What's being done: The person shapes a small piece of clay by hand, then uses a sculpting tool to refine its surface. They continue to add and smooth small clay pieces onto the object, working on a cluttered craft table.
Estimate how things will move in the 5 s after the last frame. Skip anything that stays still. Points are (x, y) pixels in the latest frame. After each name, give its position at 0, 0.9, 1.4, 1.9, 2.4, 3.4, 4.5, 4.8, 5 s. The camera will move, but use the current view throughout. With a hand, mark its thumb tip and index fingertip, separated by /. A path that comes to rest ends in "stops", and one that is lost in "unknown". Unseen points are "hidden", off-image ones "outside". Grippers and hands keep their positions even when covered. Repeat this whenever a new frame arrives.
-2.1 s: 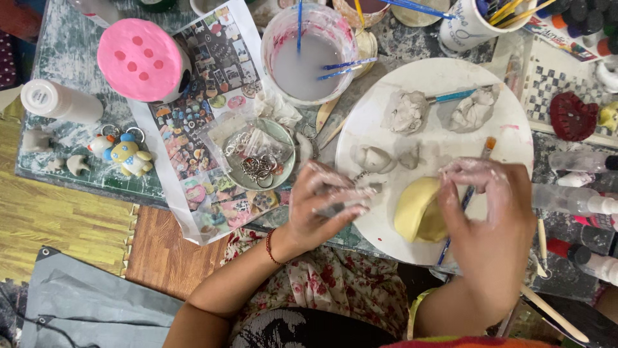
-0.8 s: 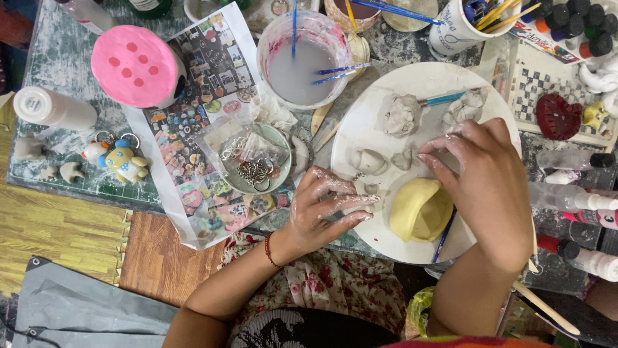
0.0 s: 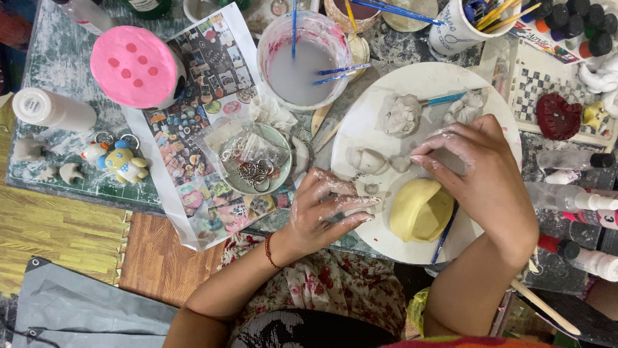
small sculpted grey clay piece: (372, 210) (371, 210) (368, 214) (367, 214) (366, 200) (368, 208) (376, 235) (379, 235) (367, 214)
left hand: (366, 222)/(368, 202) (367, 221)/(368, 202) (365, 228)/(362, 205) (368, 229)/(364, 206) (364, 208)/(364, 191) (363, 215)/(362, 200) (367, 239)/(366, 224) (364, 243)/(360, 228) (368, 227)/(364, 207)
right hand: (417, 163)/(420, 150) (440, 166)/(452, 155) (407, 214)/(427, 206) (426, 214)/(428, 215) (394, 214)/(400, 205) (377, 222)/(397, 217) (375, 253)/(394, 228) (385, 248)/(394, 227) (420, 196)/(432, 187)

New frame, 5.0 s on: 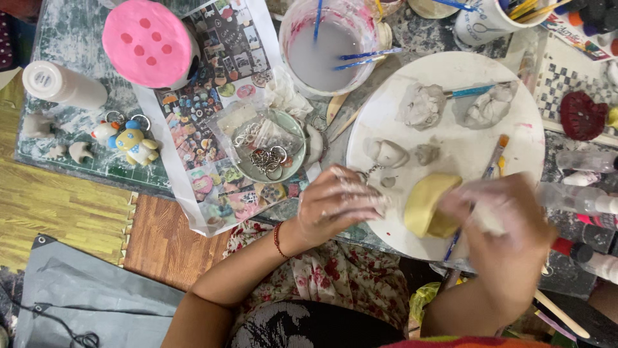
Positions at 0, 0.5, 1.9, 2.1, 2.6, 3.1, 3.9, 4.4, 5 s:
left hand: (380, 222)/(378, 202) (379, 211)/(381, 192) (381, 213)/(385, 195) (381, 214)/(384, 195) (381, 213)/(385, 196) (379, 211)/(381, 195) (378, 210)/(382, 193) stops
right hand: (438, 194)/(452, 185) (458, 150)/(453, 133) (439, 158)/(439, 149) (446, 157)/(445, 146) (469, 167)/(484, 164) (424, 223)/(436, 215) (411, 232)/(436, 227) (402, 226)/(419, 220) (414, 224)/(427, 222)

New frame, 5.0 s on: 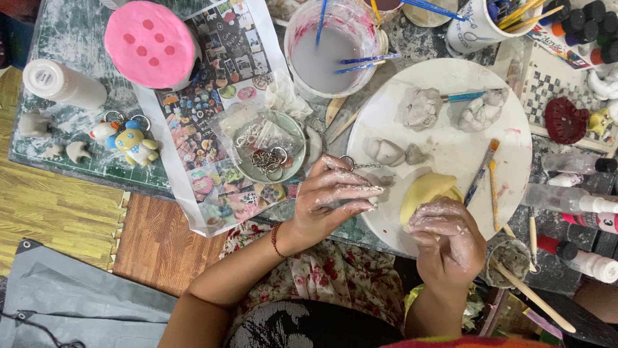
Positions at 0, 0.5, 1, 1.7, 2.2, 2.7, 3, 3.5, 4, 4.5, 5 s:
small sculpted grey clay piece: (374, 200) (374, 206) (378, 211) (382, 225) (383, 225) (383, 229) (384, 227) (384, 224) (376, 202) (361, 189) (364, 190)
left hand: (369, 210)/(372, 193) (369, 219)/(373, 201) (371, 224)/(376, 203) (368, 234)/(381, 215) (370, 233)/(381, 216) (371, 238)/(386, 220) (374, 237)/(388, 218) (371, 235)/(386, 209) (368, 215)/(376, 196) (358, 199)/(358, 182) (360, 201)/(362, 185)
right hand: (408, 223)/(422, 220) (398, 221)/(411, 214) (392, 220)/(401, 215) (386, 234)/(398, 223) (388, 233)/(400, 222) (386, 239)/(399, 230) (385, 239)/(408, 225) (391, 238)/(405, 230) (454, 179)/(465, 175) (442, 153)/(449, 136) (431, 159)/(429, 145)

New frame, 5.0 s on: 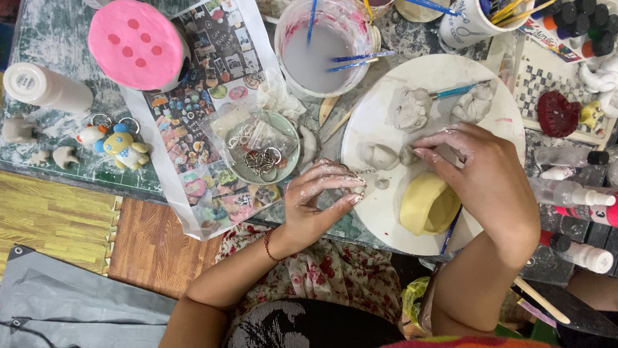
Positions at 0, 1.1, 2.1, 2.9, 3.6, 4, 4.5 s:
right hand: (424, 157)/(422, 143) (444, 179)/(438, 171) (438, 224)/(426, 222) (438, 226)/(418, 222) (451, 212)/(445, 208) (449, 155)/(453, 146) (434, 163)/(430, 146)

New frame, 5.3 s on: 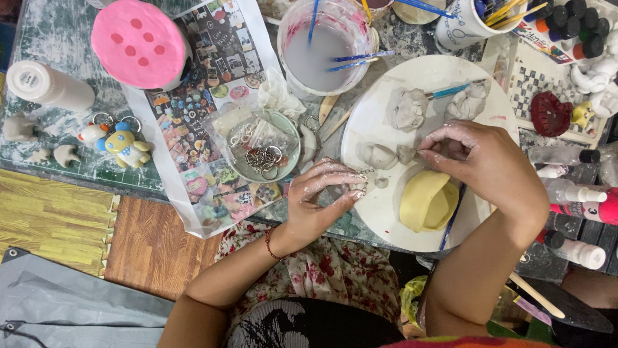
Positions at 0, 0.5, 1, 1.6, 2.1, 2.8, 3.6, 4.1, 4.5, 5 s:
right hand: (423, 159)/(424, 145) (453, 159)/(453, 147) (448, 194)/(438, 186) (439, 205)/(428, 195) (421, 214)/(415, 211) (402, 223)/(405, 199) (404, 204)/(434, 194) (409, 206)/(436, 196) (411, 206)/(442, 194) (399, 221)/(427, 201)

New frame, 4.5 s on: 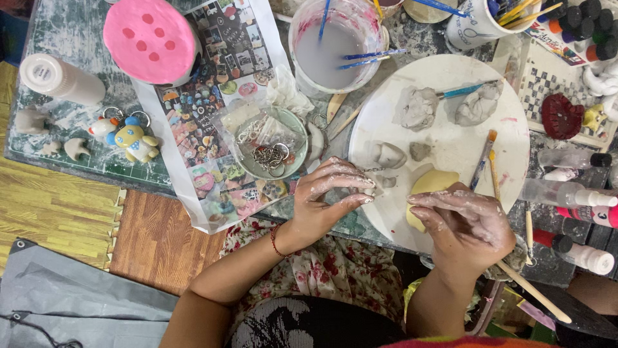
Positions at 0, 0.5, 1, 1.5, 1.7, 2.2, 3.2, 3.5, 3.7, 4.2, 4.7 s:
small sculpted grey clay piece: (369, 191) (370, 193) (373, 202) (375, 204) (376, 205) (378, 209) (382, 210) (380, 214) (381, 221) (379, 223) (386, 226)
left hand: (366, 200)/(367, 185) (366, 200)/(366, 185) (368, 210)/(373, 195) (369, 213)/(375, 196) (371, 212)/(377, 197) (369, 214)/(380, 199) (373, 224)/(382, 200) (372, 225)/(385, 204) (372, 236)/(383, 210) (371, 228)/(388, 209) (372, 228)/(388, 217)
right hand: (418, 208)/(451, 196) (406, 222)/(435, 203) (403, 207)/(423, 207) (403, 206)/(419, 196) (401, 216)/(427, 209) (389, 213)/(402, 204) (388, 217)/(398, 210) (389, 219)/(407, 207) (382, 231)/(401, 217) (384, 232)/(400, 220) (389, 243)/(402, 228)

